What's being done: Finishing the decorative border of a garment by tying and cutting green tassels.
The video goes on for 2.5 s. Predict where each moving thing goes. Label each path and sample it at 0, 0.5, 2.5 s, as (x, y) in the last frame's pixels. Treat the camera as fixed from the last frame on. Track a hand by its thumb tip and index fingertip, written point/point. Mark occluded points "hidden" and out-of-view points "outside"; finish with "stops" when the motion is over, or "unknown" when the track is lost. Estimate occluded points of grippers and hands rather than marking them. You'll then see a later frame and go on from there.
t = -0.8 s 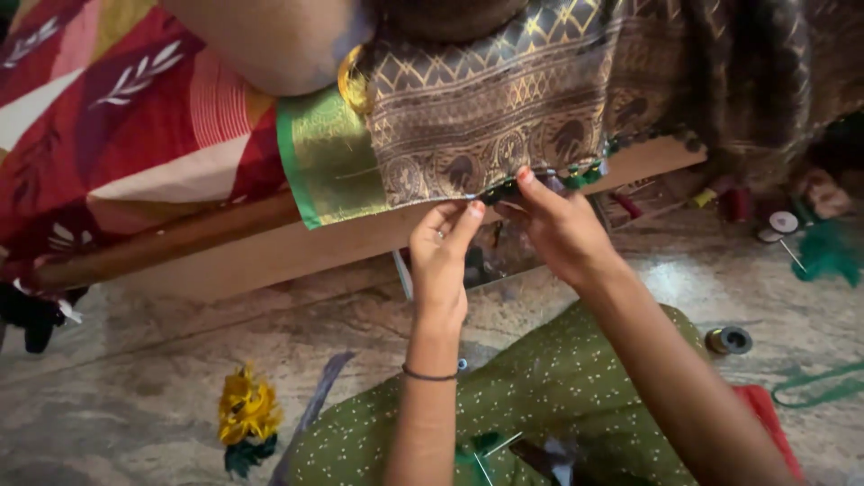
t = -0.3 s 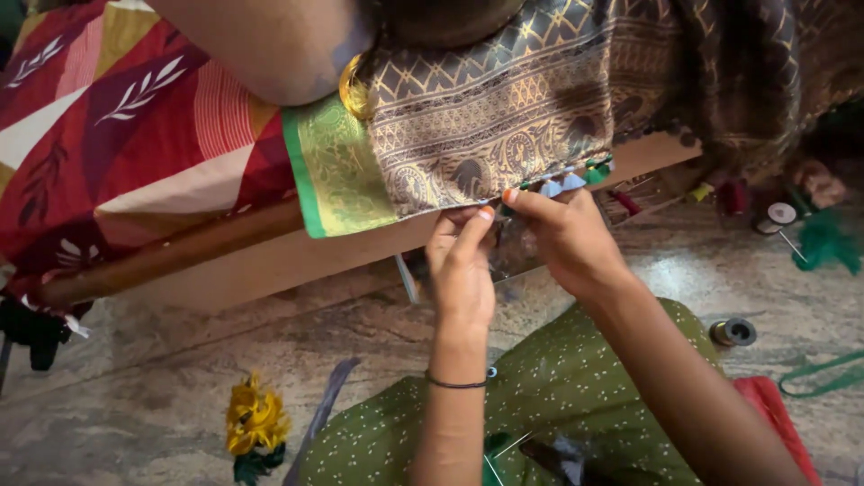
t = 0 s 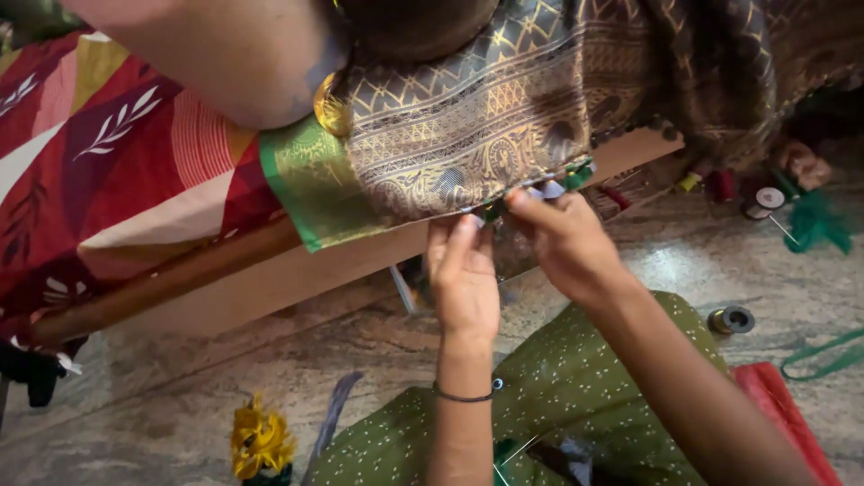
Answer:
brown and gold saree with green border and tassels: (486, 132) (485, 137) (607, 46)
left hand: (465, 222)/(460, 213) (498, 218)/(506, 215) (451, 296)/(458, 292)
right hand: (524, 197)/(520, 196) (683, 123)/(659, 117) outside

